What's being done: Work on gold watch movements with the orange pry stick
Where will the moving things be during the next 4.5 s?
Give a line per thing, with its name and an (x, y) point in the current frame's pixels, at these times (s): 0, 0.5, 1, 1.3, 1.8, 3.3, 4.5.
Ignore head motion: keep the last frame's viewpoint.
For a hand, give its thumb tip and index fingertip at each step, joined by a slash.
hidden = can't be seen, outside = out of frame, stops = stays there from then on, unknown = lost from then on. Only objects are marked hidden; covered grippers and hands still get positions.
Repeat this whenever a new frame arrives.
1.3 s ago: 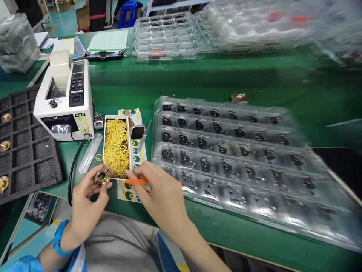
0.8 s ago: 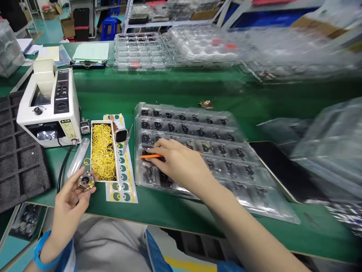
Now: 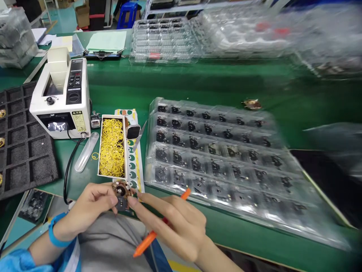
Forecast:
orange pry stick: (161, 224) (170, 213) (147, 183) (143, 180) (133, 185) (140, 209) (137, 209)
gold watch case: (120, 190) (118, 186) (117, 186) (117, 185) (115, 183) (114, 190) (112, 190)
small dark watch component: (122, 203) (131, 187) (119, 186) (117, 185) (116, 182) hidden hidden
left hand: (123, 194)/(114, 216) (119, 192)/(125, 169) (114, 193)/(121, 171) (114, 193)/(121, 169) (120, 185)/(119, 173) (123, 190)/(116, 174) (117, 191)/(121, 182)
right hand: (143, 207)/(121, 204) (142, 189)/(135, 193) (123, 182)/(125, 192) (121, 180)/(122, 190) (124, 180)/(119, 185) (123, 186)/(118, 185) (121, 188)/(116, 188)

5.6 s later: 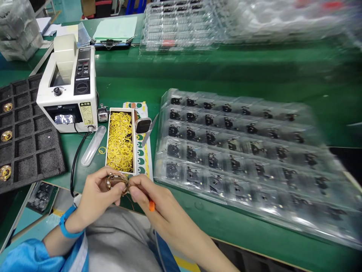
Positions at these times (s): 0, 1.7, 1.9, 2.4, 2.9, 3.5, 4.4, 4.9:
orange pry stick: (152, 206) (198, 229) (174, 212) (163, 190) (156, 192) (159, 194) (190, 95) (201, 59)
gold watch case: (117, 184) (154, 198) (144, 203) (146, 198) (140, 199) (137, 195) (175, 100) (188, 70)
left hand: (135, 185)/(124, 182) (43, 98)/(44, 111) (80, 109)/(80, 119) (140, 202)/(130, 217) (135, 196)/(130, 210) (125, 187)/(112, 200) (109, 205)/(113, 191) (6, 139)/(5, 141)
right hand: (130, 185)/(134, 201) (156, 201)/(149, 211) (153, 203)/(143, 211) (153, 191)/(140, 201) (146, 193)/(135, 203) (147, 192)/(138, 203) unknown

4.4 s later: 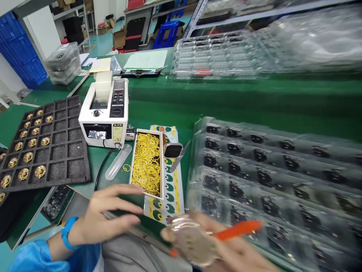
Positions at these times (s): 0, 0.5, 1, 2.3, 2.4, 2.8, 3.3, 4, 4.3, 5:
orange pry stick: (238, 126) (254, 89) (339, 166) (217, 253) (216, 248) (175, 247) (261, 271) (179, 225) (184, 232) (262, 228)
gold watch case: (223, 126) (236, 99) (355, 126) stops
gold watch case: (45, 141) (45, 141) (60, 145) (148, 190) (150, 192) (147, 192) (147, 199) (154, 201) (155, 198) (127, 183)
left hand: (137, 220)/(143, 207) (46, 140)/(45, 142) (60, 141)/(56, 141) (146, 196)/(148, 177) (149, 199)/(150, 178) (147, 198)/(147, 180) (162, 207)/(151, 197) (152, 210)/(163, 193) (146, 206)/(156, 188) (129, 187)/(124, 173)

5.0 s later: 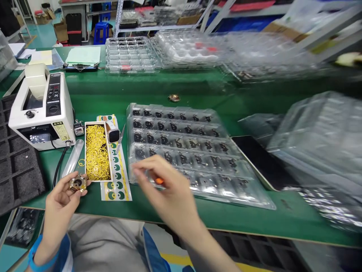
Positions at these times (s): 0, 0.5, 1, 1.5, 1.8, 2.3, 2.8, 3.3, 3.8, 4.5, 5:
orange pry stick: (159, 181) (159, 165) (127, 207) (146, 193) (135, 190) (127, 187) (122, 191) (121, 185) (140, 243) (125, 206) (124, 207)
gold watch case: (78, 184) (95, 187) (106, 194) (106, 190) (108, 192) (106, 190) (105, 191) (99, 188) (99, 195) (98, 199) (99, 198)
small dark watch component: hidden hidden (110, 190) (118, 191) (110, 195) (106, 191) (105, 189) (99, 187) (98, 194) hidden hidden
left hand: (82, 186)/(77, 173) (99, 193)/(96, 174) (113, 192)/(111, 191) (110, 198)/(109, 173) (111, 202)/(115, 179) (109, 199)/(111, 176) (108, 187)/(107, 180) (101, 184)/(99, 177) (101, 189)/(94, 192) (103, 198)/(107, 189) (103, 196)/(108, 189)
right hand: (139, 167)/(133, 171) (156, 161)/(149, 164) (115, 195)/(109, 195) (122, 188)/(120, 195) (112, 190)/(113, 200) (110, 186)/(111, 195) (109, 185)/(110, 188) (106, 183)/(108, 186) (113, 221)/(104, 223) (107, 199)/(104, 199) (106, 199)/(104, 198)

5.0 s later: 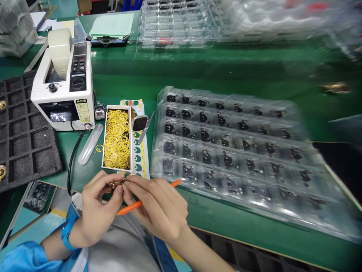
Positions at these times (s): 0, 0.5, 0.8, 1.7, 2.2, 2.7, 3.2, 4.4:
orange pry stick: (147, 199) (150, 206) (160, 215) (161, 204) (177, 205) (174, 210) (168, 190) (155, 189)
gold watch case: (117, 185) (119, 188) (121, 197) (124, 189) (136, 193) (146, 203) (169, 193) (150, 195)
left hand: (121, 183)/(128, 178) (127, 183)/(121, 178) (132, 191)/(125, 190) (127, 190)/(128, 176) (100, 165)/(88, 148) (62, 106)/(61, 114) (128, 177)/(120, 194) (131, 190)/(125, 202)
right hand: (125, 187)/(123, 186) (130, 192)/(127, 189) (134, 192)/(131, 201) (131, 186)/(148, 212) (143, 197)/(140, 206) (145, 201)/(138, 206) (164, 189)/(148, 194) (149, 193)/(140, 201)

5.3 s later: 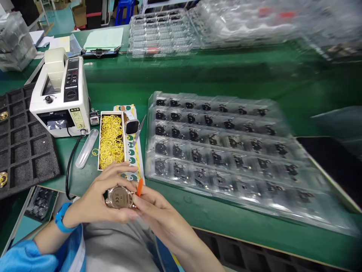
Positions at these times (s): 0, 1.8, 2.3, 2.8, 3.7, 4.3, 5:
orange pry stick: (140, 188) hidden (217, 121) (196, 180) (151, 205) (141, 215) (132, 211)
gold watch case: (120, 198) hidden (155, 86) stops
gold watch case: (3, 116) (2, 122) (8, 129) (25, 148) (102, 172) (99, 175) (104, 175)
left hand: (142, 220)/(140, 197) (10, 122)/(10, 126) unknown

